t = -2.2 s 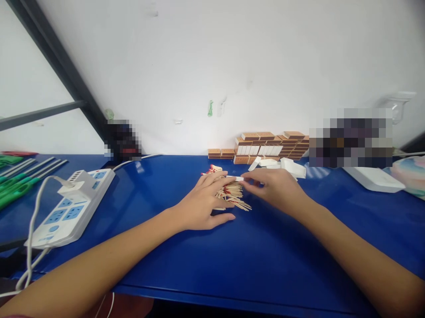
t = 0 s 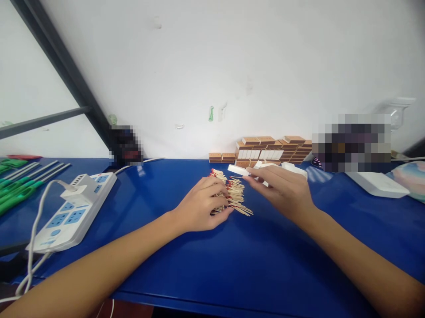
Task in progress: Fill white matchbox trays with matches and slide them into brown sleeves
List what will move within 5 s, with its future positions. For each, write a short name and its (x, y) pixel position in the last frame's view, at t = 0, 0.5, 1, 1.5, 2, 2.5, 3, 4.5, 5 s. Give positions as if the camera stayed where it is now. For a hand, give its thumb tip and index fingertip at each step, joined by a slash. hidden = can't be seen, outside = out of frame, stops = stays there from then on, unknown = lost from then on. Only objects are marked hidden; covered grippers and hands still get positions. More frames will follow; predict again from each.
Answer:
white matchbox tray: (238, 170) (291, 154) hidden hidden hidden hidden hidden hidden hidden
brown matchbox sleeve: (215, 155) (215, 155) (215, 155) (211, 156) (230, 187) (224, 179) (241, 176) hidden (304, 139)
white matchbox tray: hidden hidden hidden hidden (225, 187) (213, 184) (221, 182) (224, 188) (225, 188)
left hand: (233, 210)/(230, 208) (233, 210)/(230, 209) (234, 211)/(229, 211) (231, 210)/(227, 210) (228, 196)/(224, 181) (224, 191)/(222, 175) (226, 191)/(222, 173) (228, 199)/(225, 182) (229, 200)/(226, 182)
right hand: (250, 178)/(246, 174) (302, 152)/(303, 161) (238, 165)/(238, 164) (210, 162)/(212, 155) (234, 191)/(225, 179) (234, 188)/(235, 165) (246, 173)/(250, 162) unknown

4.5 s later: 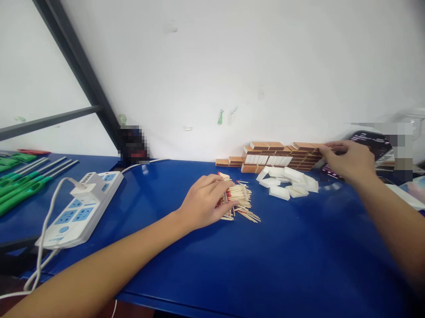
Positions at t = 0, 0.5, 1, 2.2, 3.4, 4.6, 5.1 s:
white matchbox tray: (234, 193) (235, 193) (236, 194) (239, 198) (248, 184) (245, 187) (249, 181)
left hand: (238, 205)/(235, 187) (239, 206)/(236, 187) (240, 207)/(237, 187) (240, 208)/(241, 189) (247, 237)/(246, 220) (250, 235)/(247, 215) (246, 224)/(244, 210)

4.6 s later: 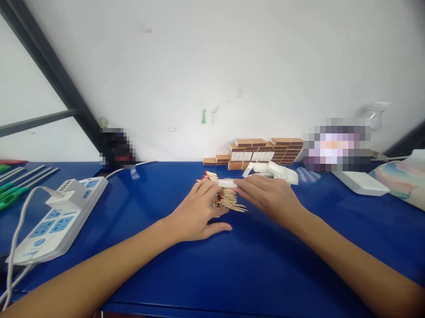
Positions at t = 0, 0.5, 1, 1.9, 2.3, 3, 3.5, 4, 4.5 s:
white matchbox tray: (228, 184) (231, 177) (270, 154) (263, 157) (263, 157) hidden hidden hidden hidden
brown matchbox sleeve: (222, 156) (222, 156) (222, 156) (220, 157) (219, 156) (220, 157) (222, 165) (226, 192) (221, 189)
white matchbox tray: hidden hidden hidden hidden hidden hidden (217, 165) (218, 194) (212, 192)
left hand: (234, 230)/(231, 211) (230, 220)/(229, 206) (228, 215)/(227, 205) (226, 213)/(228, 204) (223, 213)/(225, 203) (223, 214)/(227, 204) (215, 191)/(214, 175) (224, 203)/(222, 184) (222, 199)/(219, 183)
right hand: (239, 188)/(236, 184) (242, 183)/(240, 178) (280, 153)/(282, 160) (221, 167)/(222, 163) (216, 164)/(216, 157) (215, 165)/(216, 156) (224, 170)/(220, 161) (229, 196)/(219, 182) (227, 190)/(228, 174)

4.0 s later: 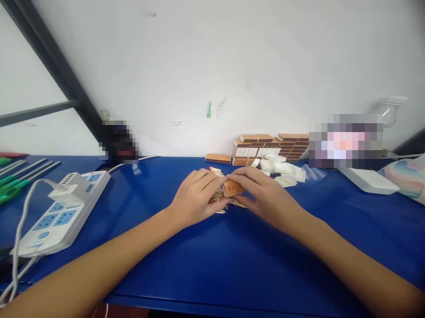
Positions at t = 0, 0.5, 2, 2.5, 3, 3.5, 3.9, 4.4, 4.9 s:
brown matchbox sleeve: (233, 188) (229, 185) (291, 131) stops
white matchbox tray: (223, 190) (217, 188) (219, 188) (218, 186) (224, 189) (232, 174) (233, 178) (234, 172) (237, 168)
left hand: (230, 199)/(227, 180) (227, 196)/(225, 179) (227, 197)/(223, 180) (226, 195)/(223, 178) (230, 200)/(231, 179) (235, 219)/(232, 206) (234, 218)/(232, 206) (234, 218)/(229, 210) (227, 213)/(224, 209)
right hand: (234, 192)/(225, 178) (234, 186)/(234, 170) (284, 140)/(287, 132) (292, 133)/(294, 129) (230, 181)/(231, 192) (238, 175)/(239, 177) (239, 180)/(238, 180) (244, 176)/(244, 174) (246, 172)/(248, 172)

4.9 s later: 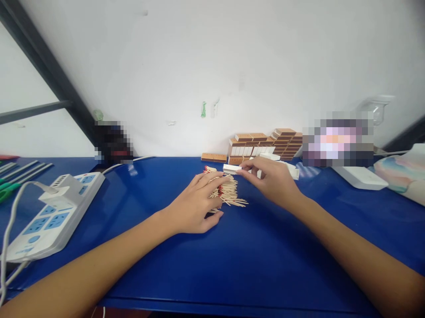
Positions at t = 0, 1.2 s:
left hand: (222, 213)/(219, 209) (229, 221)/(226, 206)

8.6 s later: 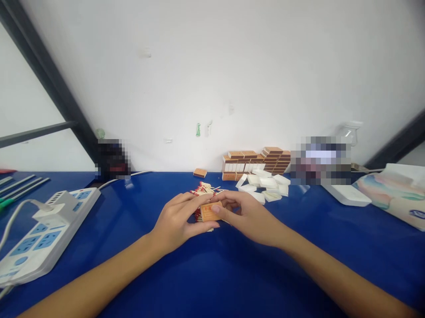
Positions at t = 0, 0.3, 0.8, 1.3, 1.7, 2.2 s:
brown matchbox sleeve: (211, 211) (217, 206) (213, 205) (223, 204) (280, 162) hidden
white matchbox tray: (200, 213) (204, 209) (202, 208) (206, 208) (208, 210) (208, 211)
left hand: (216, 224)/(214, 196) (213, 216)/(212, 199) (212, 215)/(210, 197) (212, 217)/(210, 197) (213, 218)/(210, 200) (213, 223)/(211, 203)
right hand: (212, 206)/(207, 207) (224, 199)/(229, 198) (222, 201)/(221, 205) (228, 195)/(230, 207) (285, 155)/(289, 161) unknown

